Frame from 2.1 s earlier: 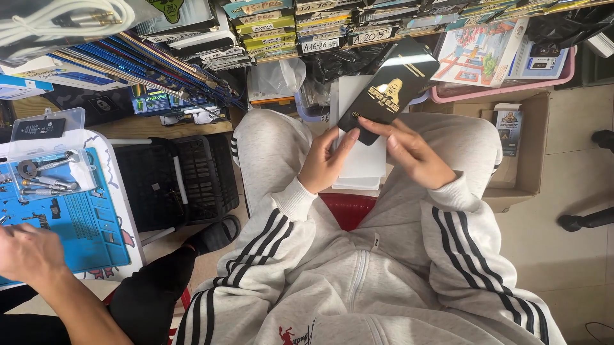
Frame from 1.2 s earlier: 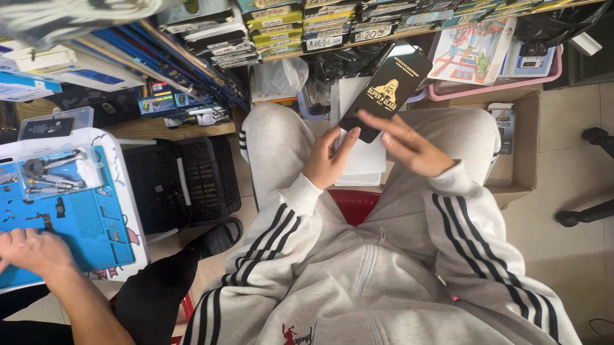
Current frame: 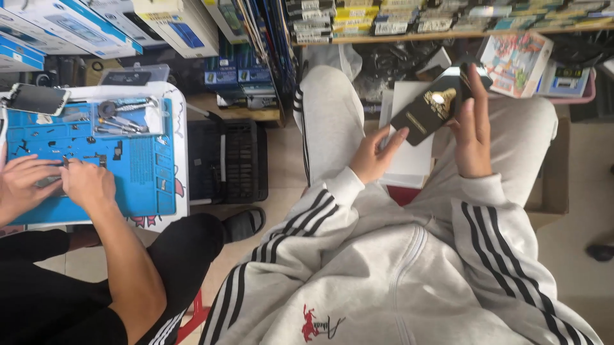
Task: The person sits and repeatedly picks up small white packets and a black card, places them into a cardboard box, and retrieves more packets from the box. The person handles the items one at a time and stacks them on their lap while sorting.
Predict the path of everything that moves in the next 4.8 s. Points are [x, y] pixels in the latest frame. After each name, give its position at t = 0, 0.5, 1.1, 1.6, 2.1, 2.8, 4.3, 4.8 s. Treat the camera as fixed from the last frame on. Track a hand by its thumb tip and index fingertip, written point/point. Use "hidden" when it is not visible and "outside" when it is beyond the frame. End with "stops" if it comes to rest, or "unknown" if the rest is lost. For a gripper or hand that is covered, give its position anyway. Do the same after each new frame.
black glass screen protector with gold logo: [434, 104] [451, 93] [436, 89] [433, 79] [438, 84] [421, 69] [489, 61] [484, 66]
white paper sleeve: [413, 153] [422, 149] [407, 144] [407, 134] [408, 138] [400, 129] [404, 129] [405, 134]
stack of white sleeves: [401, 174] [409, 164] [393, 153] [397, 153] [398, 154] [393, 147] [394, 88] [395, 92]
left hand: [406, 138]/[411, 133] [415, 132]/[417, 133] [399, 127]/[400, 139] [399, 119]/[384, 139] [402, 122]/[387, 140] [392, 112]/[384, 132] [403, 114]/[380, 130] [405, 120]/[405, 121]
right hand: [471, 102]/[476, 69] [474, 97]/[478, 64] [436, 105]/[414, 94] [449, 87]/[454, 57] [451, 87]/[452, 61] [444, 82]/[455, 50] [473, 69]/[477, 62] [467, 74]/[467, 70]

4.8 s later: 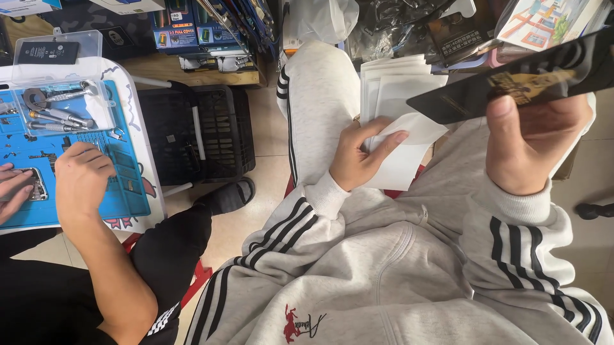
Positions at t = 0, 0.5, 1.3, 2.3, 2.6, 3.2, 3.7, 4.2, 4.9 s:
black glass screen protector with gold logo: [523, 81] [510, 73] [506, 74] [431, 100] hidden hidden hidden hidden hidden
white paper sleeve: [403, 151] [404, 153] [405, 156] [403, 153] [404, 151] outside [520, 171] [521, 148] [521, 101]
stack of white sleeves: [393, 93] [388, 93] [392, 94] [385, 98] [402, 93] [397, 122] [402, 123] [406, 122] [402, 112]
left hand: [404, 136]/[404, 132] [402, 134]/[398, 135] [400, 133]/[399, 139] [403, 134]/[404, 138] [405, 132]/[406, 136] [392, 128]/[401, 133] [401, 132]/[406, 136] [402, 132]/[411, 134] [402, 121]/[410, 120]
right hand: [496, 94]/[496, 77] [478, 93]/[486, 86] [475, 96]/[486, 94] [436, 118]/[460, 70] [426, 134]/[435, 104] outside [529, 175]/[526, 177] [559, 123]/[545, 128] [503, 158]/[506, 155]

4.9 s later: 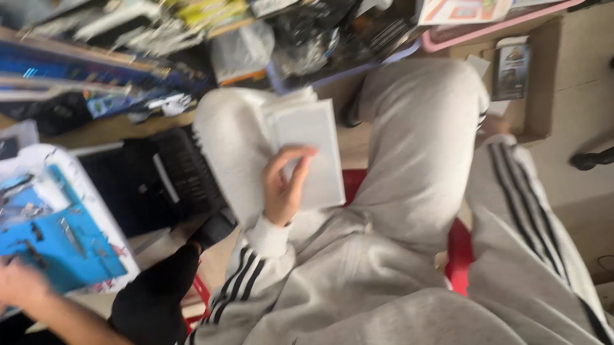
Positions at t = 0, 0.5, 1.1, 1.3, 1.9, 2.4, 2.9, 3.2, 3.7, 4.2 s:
white paper sleeve: [477, 69] [477, 69] [480, 71] [478, 70] [481, 45] [476, 53] stops
stack of white sleeves: [305, 149] [332, 142] [329, 141] [328, 141] [330, 141] [328, 141] [332, 138] [338, 137] [330, 150] [275, 146]
left hand: [306, 158]/[315, 153] [331, 146]/[335, 147] [329, 146]/[335, 146] [329, 147]/[334, 146] [330, 147]/[335, 147] [330, 146]/[335, 146] [333, 144]/[339, 145] [337, 143]/[342, 142] [336, 159]/[332, 147] [319, 174]/[298, 146]
right hand: [479, 128]/[483, 124] [455, 109]/[468, 111] [447, 99]/[473, 106] [446, 98]/[458, 101] [452, 55]/[461, 53] [459, 57]/[449, 60] [454, 55]/[445, 62] [465, 62]/[453, 66] [604, 1]/outside [343, 124]/[345, 113]

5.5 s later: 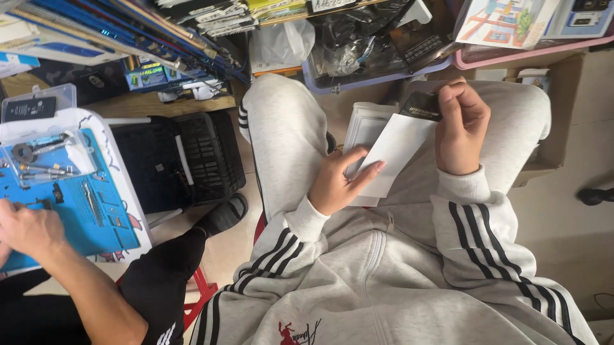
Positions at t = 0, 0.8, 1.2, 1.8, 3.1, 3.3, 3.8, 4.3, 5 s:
stack of white sleeves: [365, 132] [362, 135] [352, 133] [338, 141] [341, 148] [350, 162] [374, 170] [366, 159] [348, 181]
black glass screen protector with gold logo: [420, 107] [449, 97] [412, 100] [390, 102] [395, 109] [414, 127] [485, 122] [424, 143] [389, 135]
white paper sleeve: [393, 155] [392, 160] [384, 156] [370, 165] [377, 167] [386, 183] [399, 196] [384, 199] [369, 178]
left hand: [381, 165]/[373, 164] [375, 163]/[371, 164] [366, 159]/[366, 157] [357, 166]/[358, 162] [361, 169]/[362, 165] [369, 184]/[367, 181] [385, 195]/[377, 192] [377, 181]/[381, 168] [363, 159]/[357, 134]
right hand: [443, 90]/[432, 107] [494, 69]/[482, 71] [430, 93]/[425, 85] outside/[9, 239] outside/[606, 158] [471, 176]/[463, 149] [534, 131]/[532, 118] [466, 136]/[459, 129] [389, 189]/[374, 156]

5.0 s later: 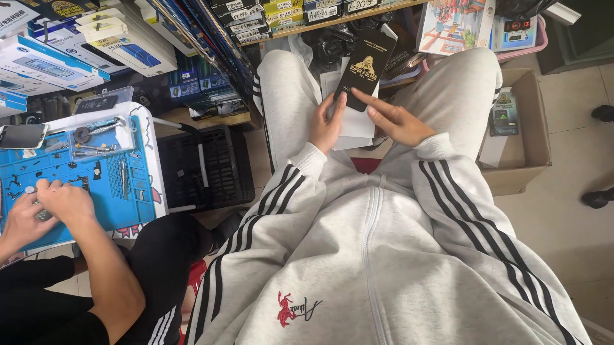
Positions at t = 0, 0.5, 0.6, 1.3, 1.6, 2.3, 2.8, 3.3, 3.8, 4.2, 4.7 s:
stack of white sleeves: [341, 125] [346, 115] [350, 114] [343, 120] [351, 115] [348, 114] [346, 118] [351, 91] [341, 87] [351, 86] [344, 86]
black glass screen protector with gold logo: [366, 70] [378, 79] [385, 79] [374, 68] [386, 80] [384, 78] [380, 75] [389, 84] [378, 73] [387, 83] [382, 75]
white paper sleeve: [357, 120] [366, 127] [369, 131] [361, 122] [370, 132] [369, 130] [363, 127] [367, 134] [361, 128] [368, 134] [365, 127]
left hand: [348, 92]/[345, 88] [356, 102]/[358, 97] [359, 105]/[360, 101] [352, 97]/[355, 95] [361, 107]/[364, 102] [360, 106]/[359, 98] [353, 104]/[356, 102] [363, 108]/[364, 106] [353, 104]/[353, 101] [363, 110]/[361, 101] [358, 106]/[350, 95]
right hand: [370, 107]/[357, 90] [411, 74]/[399, 58] [417, 70]/[416, 44] [384, 91]/[374, 106] [412, 71]/[420, 42] [406, 75]/[405, 48] [369, 114]/[357, 88] [400, 77]/[407, 46] [368, 114]/[355, 93] [401, 76]/[411, 42] [386, 91]/[384, 66]

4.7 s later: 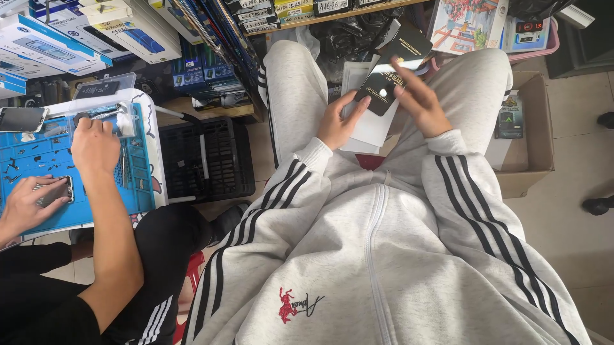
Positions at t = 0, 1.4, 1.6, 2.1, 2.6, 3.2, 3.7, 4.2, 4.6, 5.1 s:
stack of white sleeves: [353, 81] [363, 81] [363, 82] [359, 79] [360, 80] [352, 78] [353, 79] [361, 100] [363, 98] [371, 100]
black glass screen protector with gold logo: [393, 72] [430, 53] [432, 53] [409, 63] [401, 77] [383, 82] hidden hidden hidden hidden
white paper sleeve: [372, 125] [375, 131] [376, 131] [373, 130] [371, 129] [369, 125] [377, 100] [536, 127] [509, 177] [477, 95]
left hand: [367, 102]/[359, 91] [373, 105]/[370, 112] [373, 106]/[372, 112] [369, 100]/[365, 113] [370, 101]/[369, 111] [366, 96]/[365, 96] [366, 95]/[367, 97] [362, 86]/[365, 95] [361, 87]/[365, 96] [370, 91]/[375, 99]
right hand: [397, 89]/[395, 63] [429, 69]/[435, 53] [429, 68]/[438, 52] [411, 78]/[413, 60] [407, 81]/[418, 61] [379, 111]/[385, 75] [386, 94]/[395, 69] [540, 133]/[543, 133] [517, 178]/[514, 184] [481, 121]/[482, 130]

